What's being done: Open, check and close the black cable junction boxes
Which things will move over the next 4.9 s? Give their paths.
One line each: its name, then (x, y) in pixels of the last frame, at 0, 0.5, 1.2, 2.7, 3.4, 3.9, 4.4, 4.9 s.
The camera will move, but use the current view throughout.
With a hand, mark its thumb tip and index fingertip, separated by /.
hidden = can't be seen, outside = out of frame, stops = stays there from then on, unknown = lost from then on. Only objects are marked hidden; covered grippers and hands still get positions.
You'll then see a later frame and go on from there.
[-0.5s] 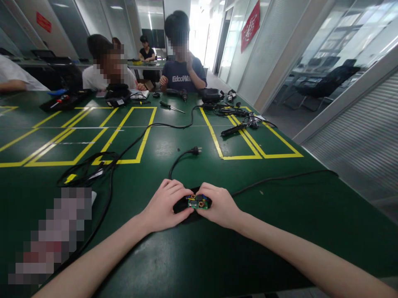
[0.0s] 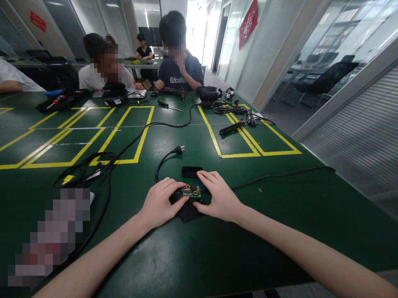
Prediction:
black plastic junction box bottom shell: (189, 213) (189, 213) (189, 213) (192, 198) stops
left hand: (186, 196)/(187, 189) (182, 194)/(186, 188) (181, 189)/(182, 189) (178, 194)/(180, 195) (177, 191)/(179, 196) (177, 192)/(178, 198) (175, 182)/(178, 180) (178, 178)/(180, 174)
right hand: (195, 203)/(191, 176) (198, 200)/(192, 185) (205, 198)/(204, 188) (206, 195)/(204, 194) (206, 190)/(200, 191) (205, 190)/(203, 194) (206, 183)/(200, 180) (200, 180)/(198, 173)

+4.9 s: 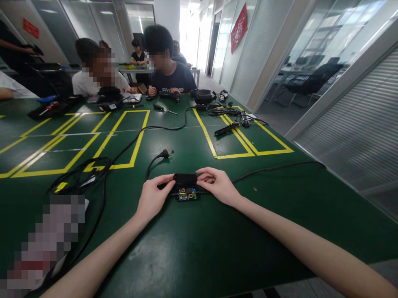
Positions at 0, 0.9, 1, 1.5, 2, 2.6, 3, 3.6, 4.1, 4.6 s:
black plastic junction box lid: (185, 180) (187, 182) (187, 182) (186, 183) (187, 184) (187, 189) (188, 191) (189, 193) (190, 195) (192, 197)
left hand: (174, 181)/(177, 176) (176, 186)/(176, 177) (176, 186)/(176, 176) (176, 187)/(176, 181) (174, 188)/(176, 184) (173, 185)/(176, 187) (180, 205)/(185, 192) (183, 200)/(187, 191) (187, 202)/(187, 194) (190, 203)/(190, 193)
right hand: (196, 182)/(194, 175) (199, 184)/(194, 179) (198, 184)/(194, 179) (197, 185)/(194, 181) (197, 186)/(194, 182) (199, 193)/(196, 187) (200, 199)/(196, 193) (196, 199)/(187, 191) (190, 204)/(187, 194) (192, 204)/(190, 195)

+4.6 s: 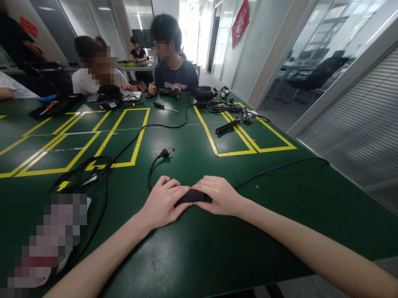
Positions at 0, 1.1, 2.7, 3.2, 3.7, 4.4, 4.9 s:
black cable junction box with circuit board and power cord: (193, 196) (190, 200) hidden (269, 144) (270, 146) (271, 149) (280, 141)
black plastic junction box lid: (193, 195) (190, 197) hidden (269, 143) hidden hidden hidden
left hand: (192, 201)/(191, 191) (190, 201)/(188, 198) (186, 203)/(191, 201) stops
right hand: (193, 201)/(191, 193) (194, 211)/(185, 190) unknown

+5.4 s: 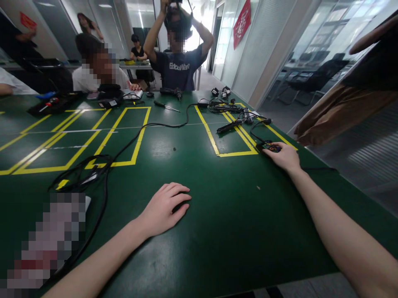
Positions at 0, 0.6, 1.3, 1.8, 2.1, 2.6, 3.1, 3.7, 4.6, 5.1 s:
black cable junction box with circuit board and power cord: (253, 166) (200, 209) (198, 201) (196, 201) (195, 197) (192, 190) (191, 187) (191, 184) (193, 194) (191, 192)
black plastic junction box bottom shell: hidden hidden (200, 215) (200, 215) (200, 215) (200, 215) (200, 215) (200, 215) (195, 198) (192, 197)
left hand: (186, 204)/(192, 202) (195, 217)/(195, 203) (191, 211)/(197, 190) (187, 200)/(192, 198) (184, 196)/(185, 195) (182, 190)/(182, 190) (180, 189)/(182, 188) (178, 186)/(181, 184) (179, 194)/(183, 195) (177, 192)/(181, 193)

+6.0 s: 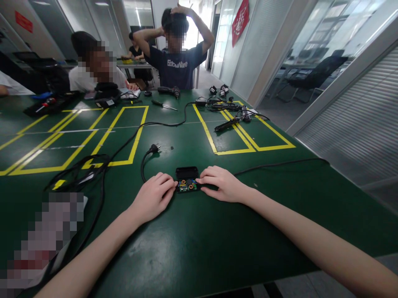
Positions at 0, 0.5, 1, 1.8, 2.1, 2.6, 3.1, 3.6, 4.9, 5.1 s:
black plastic junction box lid: (187, 173) (186, 173) (185, 175) (186, 176) (187, 176) (187, 177) (188, 180) (189, 182) (191, 188) (191, 189)
left hand: (175, 186)/(176, 191) (175, 185)/(178, 187) (174, 177)/(176, 175) (176, 178)/(176, 175) (175, 178)/(176, 175) (175, 179)/(176, 175) (174, 181)/(178, 180) (179, 193)/(179, 184) (184, 195)/(188, 185) (186, 197)/(188, 186)
right hand: (201, 188)/(198, 187) (201, 176)/(194, 173) (196, 175)/(193, 170) (197, 177)/(195, 172) (197, 177)/(195, 171) (198, 179)/(195, 173) (200, 181)/(195, 178) (202, 188)/(195, 182) (198, 194)/(190, 187) (196, 195)/(190, 188)

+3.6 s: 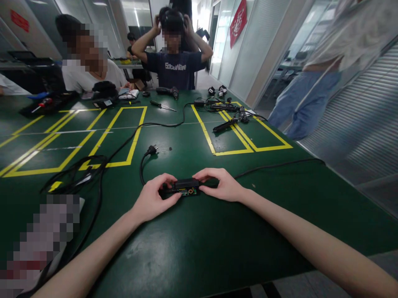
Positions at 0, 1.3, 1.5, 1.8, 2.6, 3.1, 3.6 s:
black plastic junction box lid: (187, 183) (189, 189) (190, 190) (189, 191) (184, 189) (186, 190) (186, 193)
left hand: (178, 194)/(177, 185) (183, 196)/(186, 186) (185, 198)/(187, 187) (186, 199)/(186, 189) (189, 196)/(185, 185) (187, 196)/(183, 190) (184, 194)/(182, 192)
right hand: (200, 188)/(193, 182) (196, 194)/(189, 188) (195, 195)/(189, 189) (193, 197)/(189, 190) (196, 196)/(186, 188) (192, 198)/(184, 188) (188, 204)/(176, 187)

